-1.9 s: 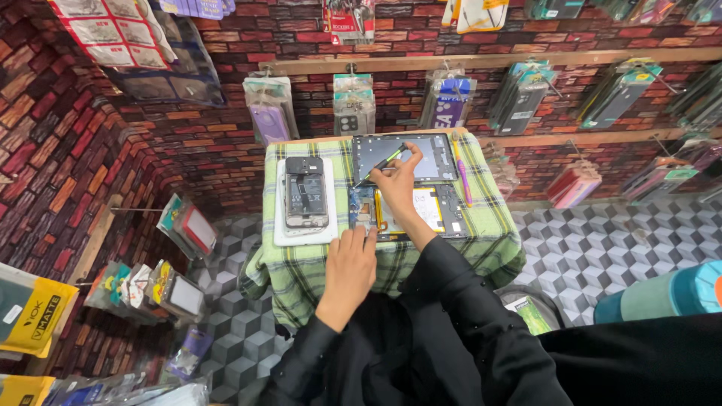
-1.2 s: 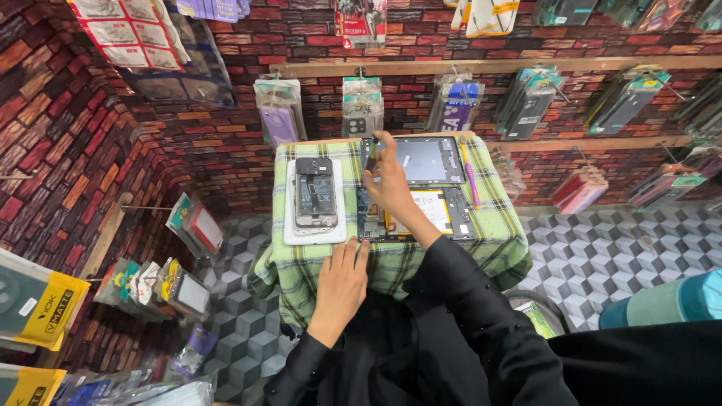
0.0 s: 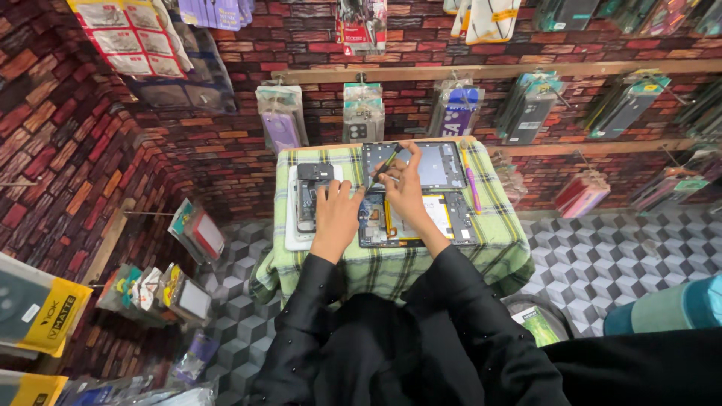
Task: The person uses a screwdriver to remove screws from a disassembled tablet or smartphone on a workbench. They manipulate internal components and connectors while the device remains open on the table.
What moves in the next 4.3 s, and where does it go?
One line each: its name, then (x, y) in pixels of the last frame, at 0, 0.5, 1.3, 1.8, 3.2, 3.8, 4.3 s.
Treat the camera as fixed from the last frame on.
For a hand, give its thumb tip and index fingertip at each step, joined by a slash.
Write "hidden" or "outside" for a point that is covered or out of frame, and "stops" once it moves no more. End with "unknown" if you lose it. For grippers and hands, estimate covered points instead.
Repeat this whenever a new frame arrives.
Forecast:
left hand: (352, 207)/(362, 188) (350, 209)/(360, 194) (351, 205)/(358, 193) (353, 207)/(356, 197) (359, 268)/(363, 235) stops
right hand: (385, 176)/(401, 144) (387, 174)/(406, 145) (385, 177)/(399, 146) (368, 178)/(382, 142) (360, 175)/(382, 146) (370, 175)/(382, 146) (371, 174)/(395, 146)

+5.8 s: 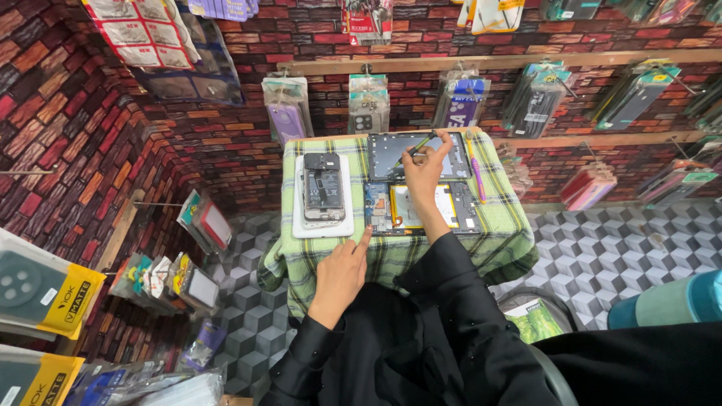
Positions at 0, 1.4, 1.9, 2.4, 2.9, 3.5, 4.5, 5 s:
right hand: (406, 154)/(437, 130) (400, 165)/(423, 134) (402, 165)/(426, 137) (403, 165)/(427, 138) (405, 164)/(428, 137) (399, 167)/(426, 138) (400, 167)/(428, 136) (405, 164)/(434, 135)

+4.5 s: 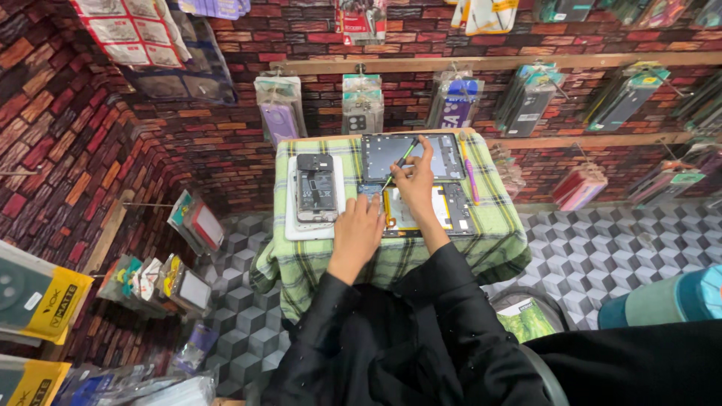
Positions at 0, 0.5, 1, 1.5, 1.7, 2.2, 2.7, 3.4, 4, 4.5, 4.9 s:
green and black precision screwdriver: (398, 165) (402, 162) (402, 162) (399, 160) (399, 160) (398, 159) (398, 158) (382, 164) (395, 164) stops
left hand: (385, 218)/(377, 195) (391, 212)/(380, 192) (390, 212)/(379, 196) (390, 211)/(378, 204) (389, 212)/(378, 203) (385, 227)/(375, 209) (384, 232)/(374, 213) (375, 246)/(371, 226) (365, 260)/(367, 232) stops
right hand: (393, 168)/(420, 138) (397, 165)/(426, 137) (396, 163)/(426, 133) (392, 165)/(420, 132) (392, 164)/(419, 132) (390, 166)/(415, 131) (389, 167)/(412, 132) (378, 172)/(386, 140) (382, 165)/(396, 140) stops

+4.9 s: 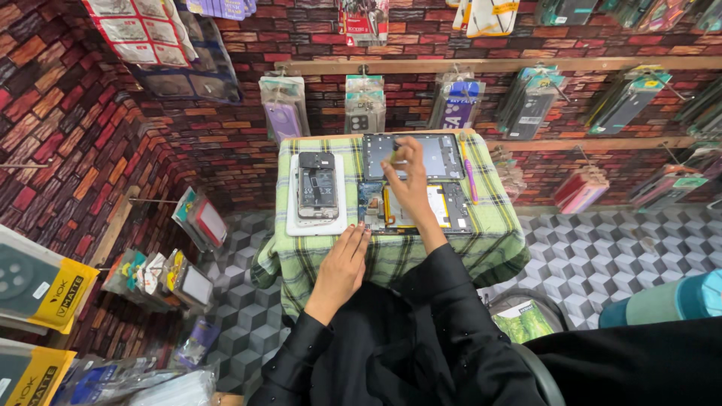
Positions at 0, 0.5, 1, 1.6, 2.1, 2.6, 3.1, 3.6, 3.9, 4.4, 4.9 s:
green and black precision screwdriver: (393, 161) (387, 161) (401, 165) (393, 161) (416, 153) (412, 154) (383, 171) (378, 175) stops
right hand: (382, 163)/(400, 141) (380, 168)/(394, 143) (384, 162)/(410, 142) (387, 168)/(403, 135) (410, 156)/(442, 130) (408, 159)/(435, 130) (385, 174)/(397, 135) (380, 182)/(389, 143) stops

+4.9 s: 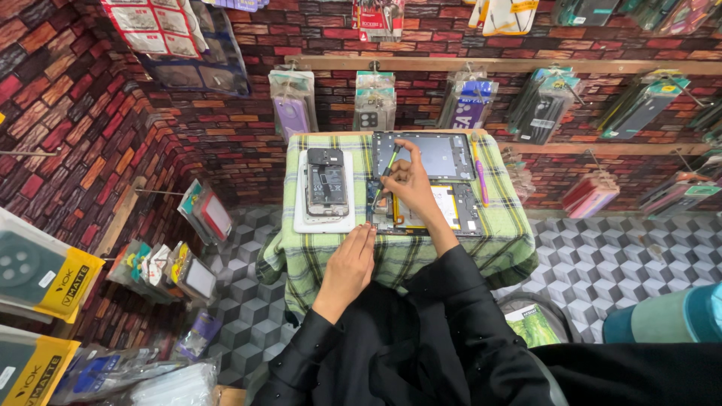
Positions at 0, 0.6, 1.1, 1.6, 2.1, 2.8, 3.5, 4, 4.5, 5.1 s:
green and black precision screwdriver: (386, 174) (387, 174) (387, 174) (386, 175) (380, 177) (379, 175) (373, 183) (375, 188) (422, 153) (422, 153)
opened black smartphone: (327, 183) (327, 183) (327, 183) (327, 183) (327, 183) (327, 183) (327, 183) (327, 183) (327, 183) (353, 183)
left hand: (370, 256)/(372, 228) (369, 256)/(372, 228) (369, 257)/(372, 228) (369, 257)/(371, 228) (369, 257)/(372, 228) (370, 258)/(372, 229) (368, 259)/(371, 230) (368, 262)/(372, 229) (369, 258)/(371, 229) (379, 216)/(375, 194)
right hand: (384, 179)/(397, 142) (387, 180)/(398, 143) (388, 178)/(400, 142) (386, 180)/(398, 142) (382, 184)/(390, 142) (370, 184)/(387, 152) (367, 191)/(379, 159) (360, 187)/(382, 164) (410, 156)/(439, 130) (413, 160)/(442, 133)

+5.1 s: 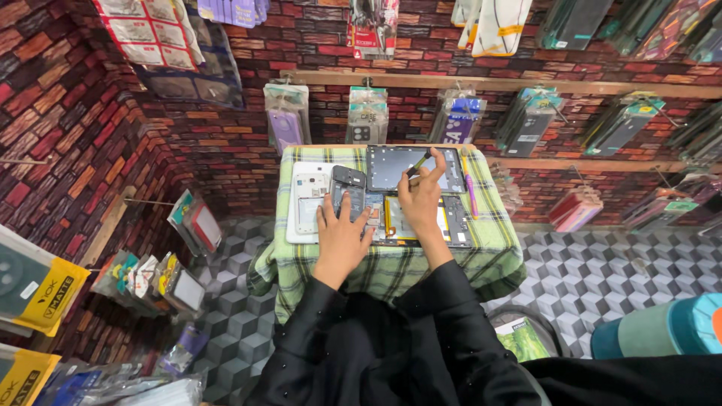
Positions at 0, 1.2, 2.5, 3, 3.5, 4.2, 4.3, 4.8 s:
green and black precision screwdriver: (414, 168) (411, 170) (410, 170) (415, 170) (414, 169) (380, 192) (378, 194) (374, 196)
opened black smartphone: (346, 196) (318, 205) stops
left hand: (372, 229)/(368, 207) (338, 229)/(325, 208) (366, 275)/(370, 245) stops
right hand: (405, 175)/(433, 150) (405, 177)/(433, 150) (404, 176)/(429, 151) (409, 174)/(435, 151) (405, 175)/(440, 150) (376, 207)/(389, 165) (374, 209)/(386, 166) (372, 213)/(380, 170)

